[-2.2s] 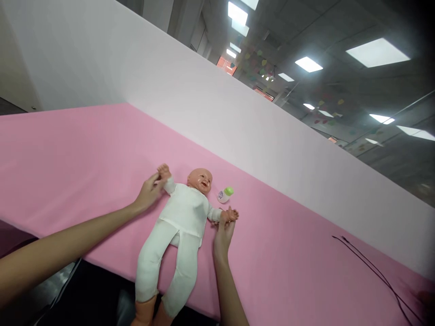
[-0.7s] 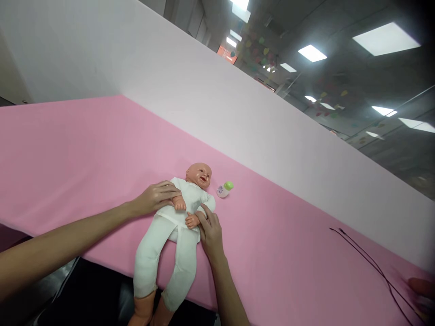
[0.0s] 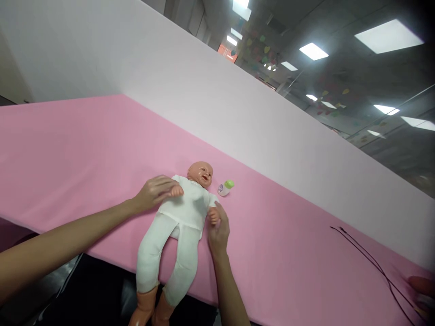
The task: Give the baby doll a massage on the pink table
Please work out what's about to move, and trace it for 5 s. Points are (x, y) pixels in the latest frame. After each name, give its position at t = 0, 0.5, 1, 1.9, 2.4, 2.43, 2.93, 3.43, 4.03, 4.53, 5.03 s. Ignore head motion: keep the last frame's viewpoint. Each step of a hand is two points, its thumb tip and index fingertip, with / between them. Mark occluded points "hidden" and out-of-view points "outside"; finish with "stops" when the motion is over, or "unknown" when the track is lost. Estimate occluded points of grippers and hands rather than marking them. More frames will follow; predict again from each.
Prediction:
left hand: (173, 190)/(177, 187) (159, 166)/(158, 172) (175, 199)/(180, 196) (175, 199)/(180, 196) (151, 167)/(144, 164) (150, 167)/(143, 167) (216, 185)/(218, 183) (237, 175)/(241, 184) (199, 183)/(214, 182) (189, 185)/(209, 182) (176, 192)/(175, 178)
right hand: (213, 215)/(214, 205) (232, 209)/(236, 204) (202, 218)/(197, 211) (202, 218)/(197, 211) unknown

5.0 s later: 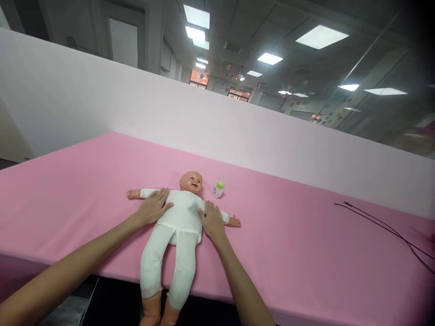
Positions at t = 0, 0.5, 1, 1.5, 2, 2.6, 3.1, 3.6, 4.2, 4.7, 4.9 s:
left hand: (172, 203)/(170, 191) (174, 204)/(175, 191) (144, 198)/(140, 196) (153, 204)/(154, 202) (164, 185)/(162, 181) (166, 179)/(167, 176) (163, 202)/(166, 200) (176, 178)/(168, 184) (161, 202)/(164, 199) (169, 180)/(165, 185) (154, 216)/(159, 211)
right hand: (199, 208)/(206, 202) (191, 210)/(199, 200) (232, 216)/(237, 221) (218, 221)/(217, 217) (212, 195)/(212, 193) (209, 189)/(208, 189) (209, 206)/(207, 202) (207, 186)/(207, 190) (211, 206)/(208, 202) (209, 193)/(208, 193) (209, 232)/(205, 223)

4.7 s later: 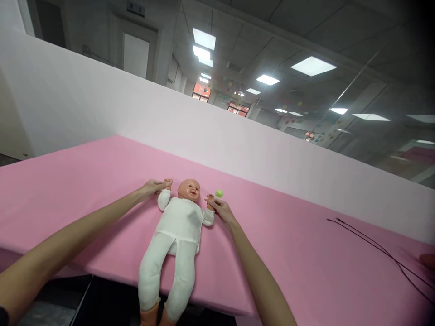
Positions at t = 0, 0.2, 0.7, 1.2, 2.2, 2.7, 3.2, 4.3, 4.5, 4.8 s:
left hand: (171, 186)/(166, 190) (155, 219)/(159, 215) (177, 185)/(169, 191) (157, 216)/(161, 213) (158, 213)/(161, 210) (173, 190)/(169, 194) (156, 185)/(153, 187) (220, 182)/(224, 192) (215, 186)/(222, 194) (201, 193)/(218, 202)
right hand: (209, 201)/(207, 200) (207, 239)/(203, 230) (206, 196)/(204, 200) (208, 233)/(203, 225) (207, 228)/(203, 221) (204, 201)/(205, 206) (221, 205)/(222, 212) (219, 200)/(219, 190) (209, 200)/(213, 189) (199, 205)/(206, 188)

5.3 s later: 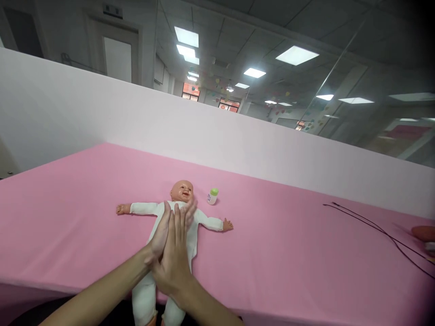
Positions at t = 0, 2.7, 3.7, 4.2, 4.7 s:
left hand: (173, 206)/(194, 202) (174, 244)/(178, 230) unknown
right hand: (157, 236)/(178, 202) (176, 237)/(180, 220) (218, 217)/(224, 213) (221, 223)/(225, 227) (212, 207)/(209, 213)

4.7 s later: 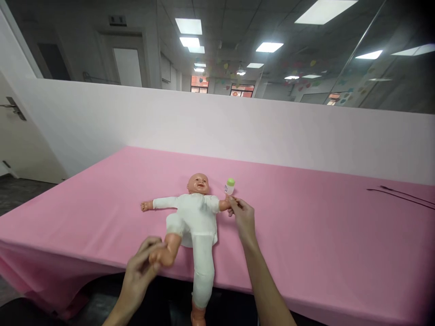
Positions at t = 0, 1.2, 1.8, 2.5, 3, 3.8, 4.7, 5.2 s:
left hand: (161, 257)/(165, 249) (176, 216)/(180, 214) (141, 306)/(149, 293) (158, 251)/(161, 241) (164, 250)/(167, 243) (140, 299)/(145, 286) outside/(171, 316) (150, 225)/(151, 212)
right hand: (228, 197)/(226, 203) (205, 202)/(207, 209) (240, 195)/(243, 204) (234, 191)/(236, 200) (225, 193)/(226, 197) (240, 193)/(242, 201) (243, 208)/(248, 206) (198, 310)/(188, 302)

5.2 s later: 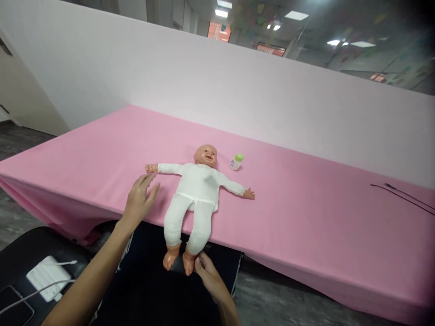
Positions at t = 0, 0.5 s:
left hand: (157, 184)/(159, 174) (165, 171)/(162, 167)
right hand: (196, 255)/(187, 248) (219, 272)/(216, 249)

